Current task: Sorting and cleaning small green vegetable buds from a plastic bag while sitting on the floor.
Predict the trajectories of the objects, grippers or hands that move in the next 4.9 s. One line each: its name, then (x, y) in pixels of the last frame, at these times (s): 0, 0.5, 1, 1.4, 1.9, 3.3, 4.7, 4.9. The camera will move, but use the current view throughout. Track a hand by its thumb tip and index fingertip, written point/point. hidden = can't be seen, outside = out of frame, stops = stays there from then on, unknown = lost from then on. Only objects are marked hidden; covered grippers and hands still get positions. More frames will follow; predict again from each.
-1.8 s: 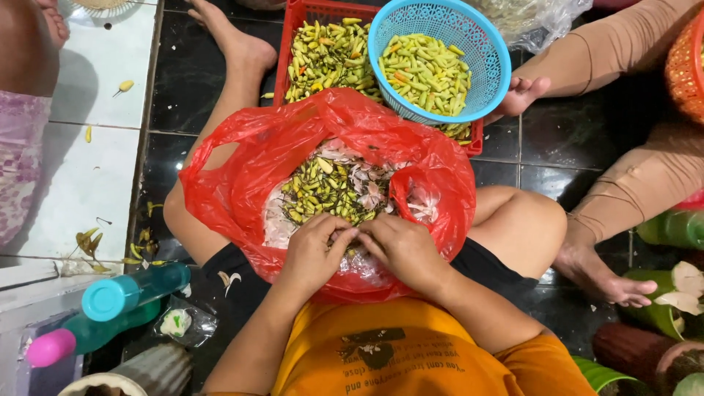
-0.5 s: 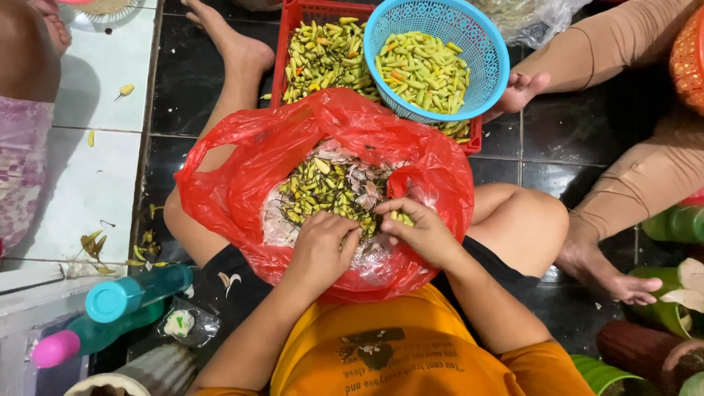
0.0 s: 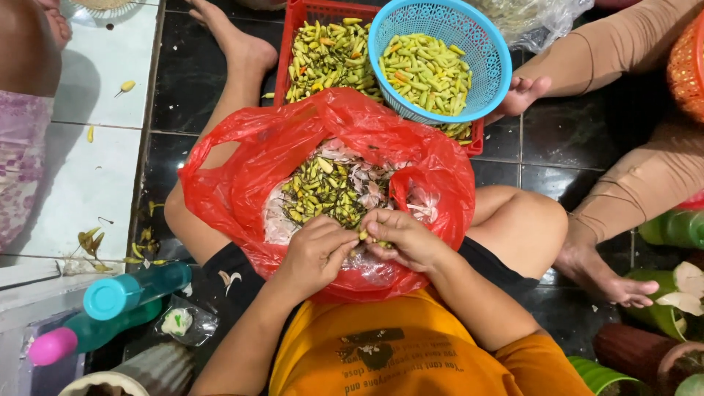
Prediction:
handful of small green chilies: (380, 242) (453, 107) hidden hidden hidden hidden hidden hidden
left hand: (353, 240)/(361, 238) (334, 232)/(324, 223) (346, 244)/(338, 236) (360, 239)/(346, 227) (360, 229)/(360, 235) (356, 218)/(357, 221) (359, 271)/(355, 270) (362, 261)/(360, 261)
right hand: (370, 224)/(366, 227) (433, 101)/(435, 97) (451, 82)/(451, 60) (370, 230)/(368, 215) (365, 231)/(361, 229) (358, 239)/(360, 223) (366, 238)/(363, 230) (363, 239)/(361, 230)

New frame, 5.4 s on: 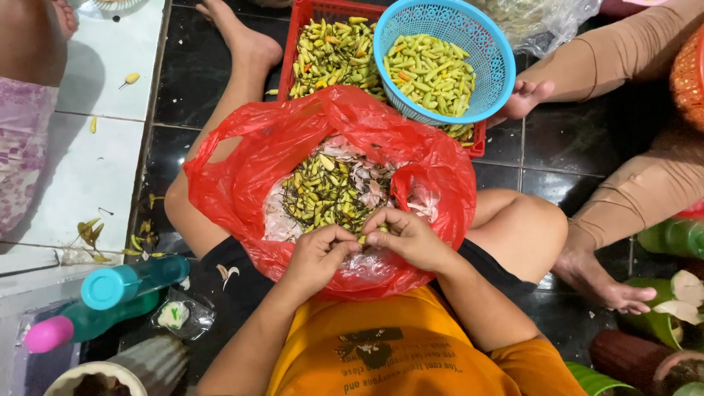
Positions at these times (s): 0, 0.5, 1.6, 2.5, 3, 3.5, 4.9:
handful of small green chilies: (381, 230) (390, 224) hidden (401, 214) (386, 227) (403, 220) (407, 218)
left hand: (357, 247)/(356, 246) (349, 252)/(350, 247) (350, 229)/(356, 218) (354, 233)/(349, 225) (360, 227)/(361, 225) (362, 236)/(366, 225) (370, 217)/(367, 208)
right hand: (367, 240)/(364, 232) (390, 205)/(382, 203) (381, 260)/(380, 257) (390, 215)/(390, 213) (371, 239)/(372, 223) (402, 205)/(387, 196) (409, 199)/(396, 192)

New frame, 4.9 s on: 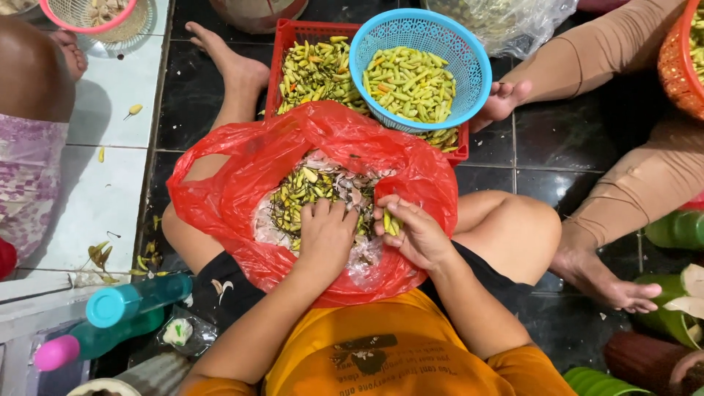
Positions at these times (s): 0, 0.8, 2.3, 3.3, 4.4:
left hand: (357, 224)/(353, 216) (357, 237)/(356, 228) (354, 238)/(350, 232) (349, 234)/(353, 230) (355, 235)/(356, 219)
right hand: (391, 205)/(379, 198) (370, 225)/(366, 218) (373, 224)/(371, 207) (399, 206)/(392, 197) (367, 231)/(363, 213)

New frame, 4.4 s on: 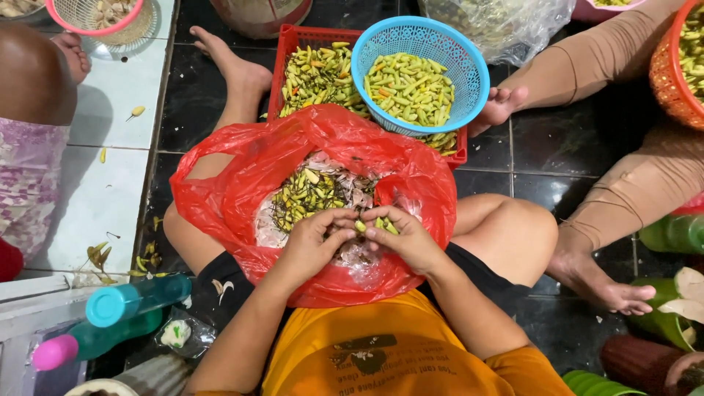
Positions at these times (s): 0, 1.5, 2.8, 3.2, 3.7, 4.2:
handful of small green chilies: (386, 225) (388, 213) (389, 221) (389, 226) (375, 227) (371, 230)
left hand: (355, 236)/(357, 220) (353, 227)/(355, 235) (339, 246)/(335, 248) (341, 243)/(339, 242) (330, 230)/(327, 226) (335, 225)/(335, 221)
right hand: (367, 232)/(363, 213) (368, 211)/(366, 203) (389, 197)/(380, 200) (382, 203)/(376, 204) (355, 238)/(355, 220) (350, 237)/(349, 221)

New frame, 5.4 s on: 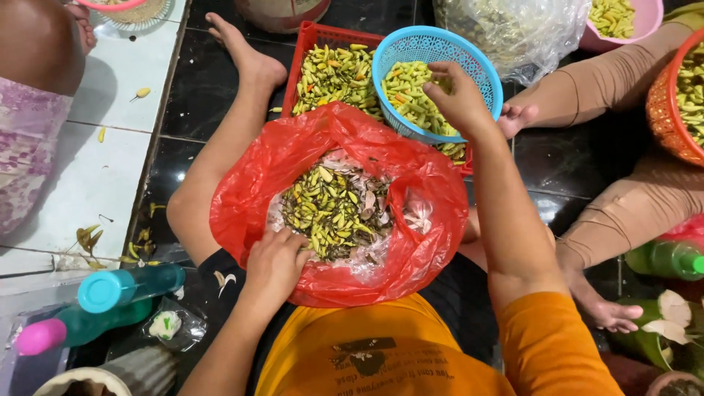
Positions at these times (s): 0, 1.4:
left hand: (310, 253)/(302, 245) (327, 239)/(328, 241)
right hand: (427, 88)/(431, 68) (346, 226)/(347, 222)

